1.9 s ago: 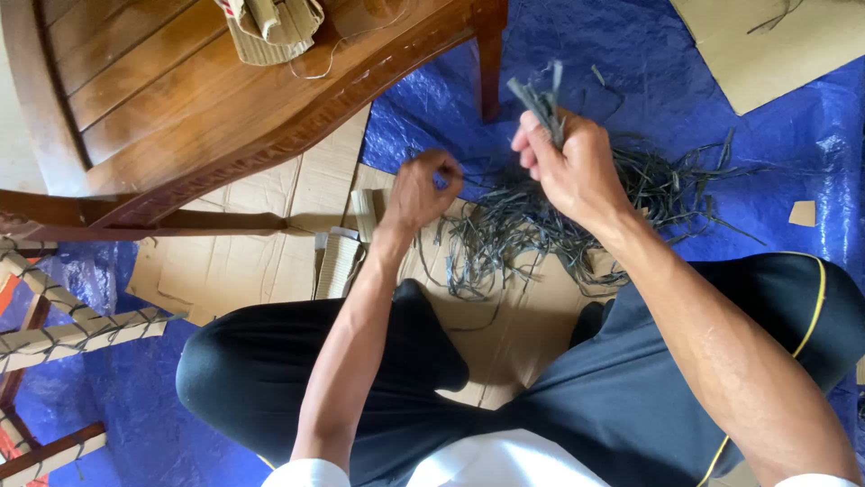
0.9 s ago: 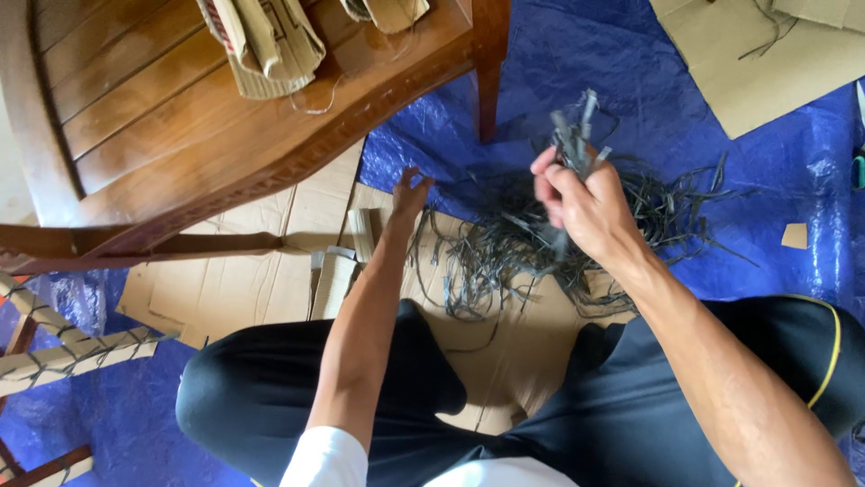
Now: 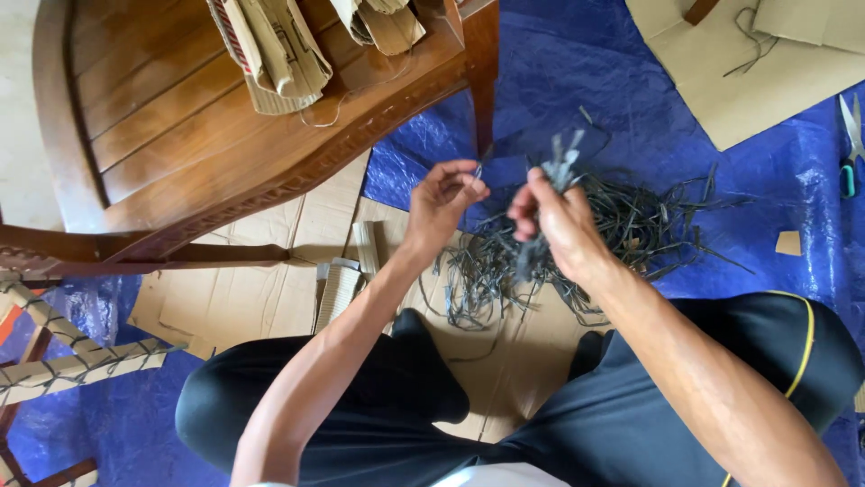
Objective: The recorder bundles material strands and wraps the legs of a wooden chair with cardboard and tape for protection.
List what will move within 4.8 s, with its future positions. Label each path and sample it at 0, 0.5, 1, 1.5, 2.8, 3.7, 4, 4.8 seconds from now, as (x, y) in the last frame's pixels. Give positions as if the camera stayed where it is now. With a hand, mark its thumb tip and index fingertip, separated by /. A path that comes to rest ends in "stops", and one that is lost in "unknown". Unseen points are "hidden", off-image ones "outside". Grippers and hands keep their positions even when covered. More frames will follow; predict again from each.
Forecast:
bundle of dark plastic strands: (554, 183) (519, 182) (522, 175) (482, 207) (552, 176) (595, 156) (615, 147) (599, 153)
left hand: (475, 185)/(473, 169) (487, 221)/(489, 209) (497, 235)/(493, 220) (457, 197)/(461, 154) (479, 191)/(487, 180) (502, 260)/(509, 257) (480, 256)/(492, 248) (462, 259)/(443, 238)
right hand: (536, 173)/(523, 202) (496, 183)/(470, 193) (499, 180)/(486, 195) (474, 222)/(470, 220) (533, 171)/(505, 183) (584, 120)/(557, 139) (597, 120)/(579, 150) (566, 142)/(573, 167)

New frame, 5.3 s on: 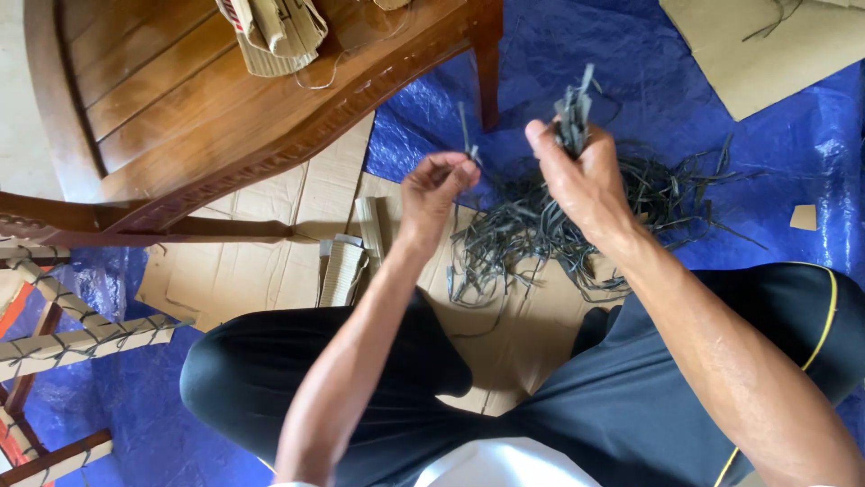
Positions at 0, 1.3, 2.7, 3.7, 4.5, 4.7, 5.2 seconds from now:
bundle of dark plastic strands: (573, 129) (527, 135) (692, 86) (629, 110) (593, 126) (610, 110) (616, 95)
left hand: (467, 167)/(465, 157) (479, 162)/(484, 165) (469, 195)/(462, 188) (465, 159)/(467, 154) (461, 176)/(468, 185) (453, 184)/(459, 190) (441, 186)/(457, 186)
right hand: (537, 132)/(549, 161) (494, 139)/(488, 149) (673, 57)/(640, 108) (591, 102)/(603, 154) (571, 93)/(542, 95) (586, 79)/(553, 80) (591, 70)/(559, 91)

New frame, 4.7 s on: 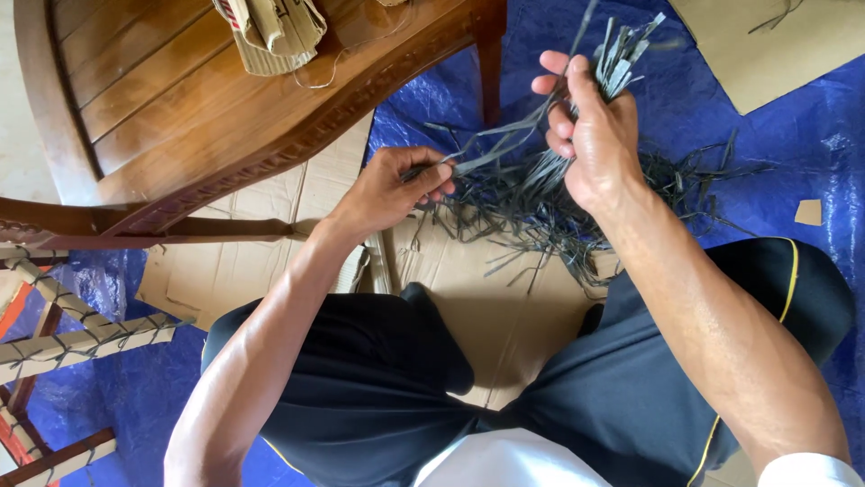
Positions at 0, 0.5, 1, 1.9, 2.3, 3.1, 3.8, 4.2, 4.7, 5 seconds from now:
bundle of dark plastic strands: (601, 92) (607, 76) (516, 127) (490, 153) (501, 140) (554, 117) (725, 72) (691, 75) (586, 105) (560, 122)
left hand: (448, 169)/(454, 175) (437, 172)/(452, 173) (482, 134)/(483, 125) (467, 127)/(475, 106) (456, 121)/(455, 108) (505, 151)/(506, 172) (525, 213)/(507, 199) (473, 150)/(456, 138) (425, 122)/(444, 133) (448, 132)/(463, 139)
right hand: (577, 61)/(545, 63) (582, 52)/(551, 74) (485, 132)/(465, 139) (468, 170)/(466, 190) (478, 149)/(473, 171) (520, 115)/(499, 139) (708, 46)/(662, 101) (668, 45)/(639, 103) (559, 94)/(540, 123) (520, 129)/(504, 128)

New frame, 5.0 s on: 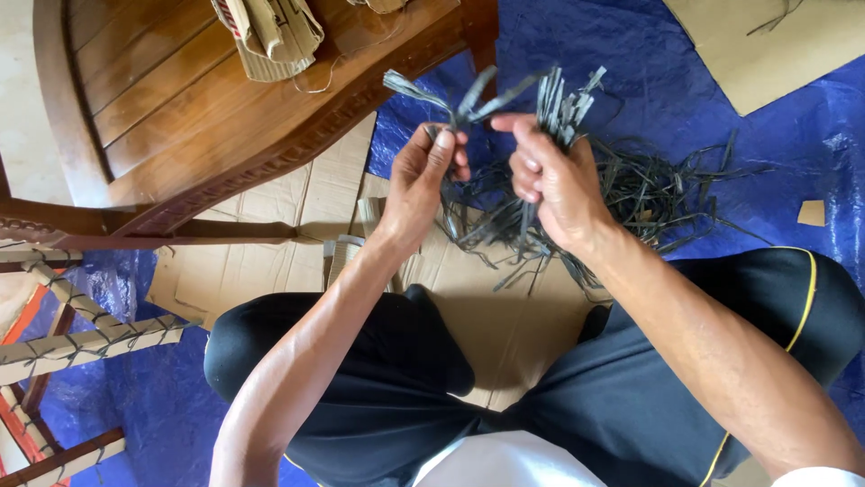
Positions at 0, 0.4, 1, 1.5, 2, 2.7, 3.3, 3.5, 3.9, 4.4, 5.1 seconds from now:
bundle of dark plastic strands: (557, 124) (599, 97) (635, 79) (715, 69) (550, 112) (547, 118) (572, 110) (515, 129) (504, 140) (547, 114) (501, 161)
left hand: (446, 135)/(461, 142) (468, 155)/(485, 151) (474, 165)/(480, 182) (451, 163)/(463, 175) (437, 151)/(445, 159) (470, 163)/(478, 165) (431, 144)/(462, 139) (419, 132)/(454, 112) (440, 143)/(472, 121) (458, 158)/(434, 99) (491, 231)/(494, 212)
right hand: (517, 132)/(502, 131) (574, 76)/(549, 96) (618, 53)/(592, 86) (760, 16)/(718, 64) (506, 119)/(511, 135) (520, 117)/(509, 136) (553, 91)/(537, 128) (495, 136)/(488, 146) (479, 153)/(472, 151) (521, 113)/(517, 131) (483, 147)/(475, 181)

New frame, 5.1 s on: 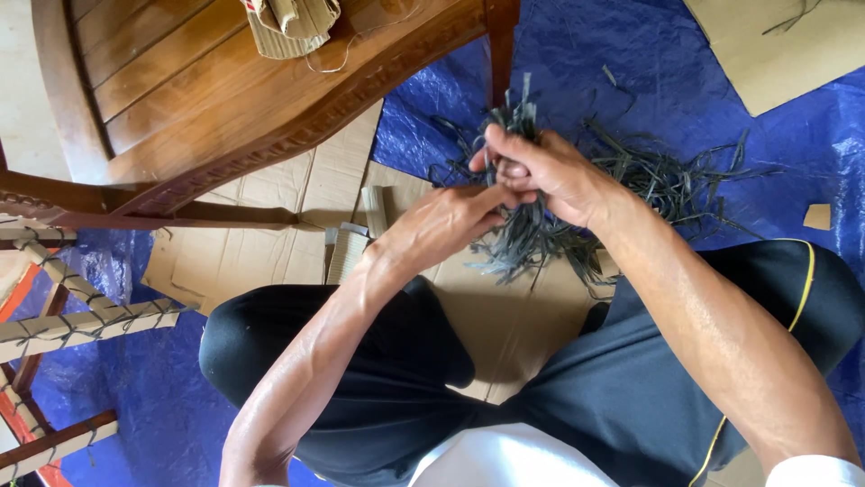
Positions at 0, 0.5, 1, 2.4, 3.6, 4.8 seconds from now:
bundle of dark plastic strands: (514, 149) (547, 115) (682, 55) (499, 151) (499, 150) (643, 113)
left hand: (500, 221)/(504, 202) (494, 228)/(499, 217) (421, 151)/(435, 123) (500, 177)/(525, 139) (487, 141)/(498, 99) (463, 183)/(464, 177)
right hand: (495, 134)/(485, 169) (519, 103)/(521, 125) (666, 19)/(630, 78) (487, 171)/(483, 165) (488, 180)/(503, 182) (598, 112)/(597, 135)

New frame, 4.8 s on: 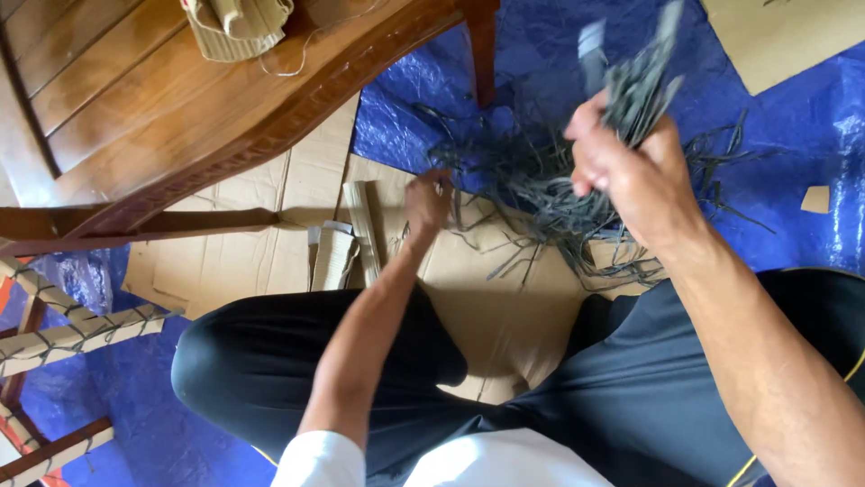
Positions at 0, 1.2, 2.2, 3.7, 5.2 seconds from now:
bundle of dark plastic strands: (629, 115) (629, 96) (555, 133) (650, 100) (638, 115)
left hand: (447, 177)/(448, 170) (434, 161)/(439, 143) (473, 197)/(487, 182) (510, 164)/(503, 156) (510, 204)/(520, 196)
right hand: (580, 114)/(579, 138) (608, 69)/(577, 117) (498, 129)/(489, 138) (623, 75)/(602, 106) (671, 58)/(621, 73)

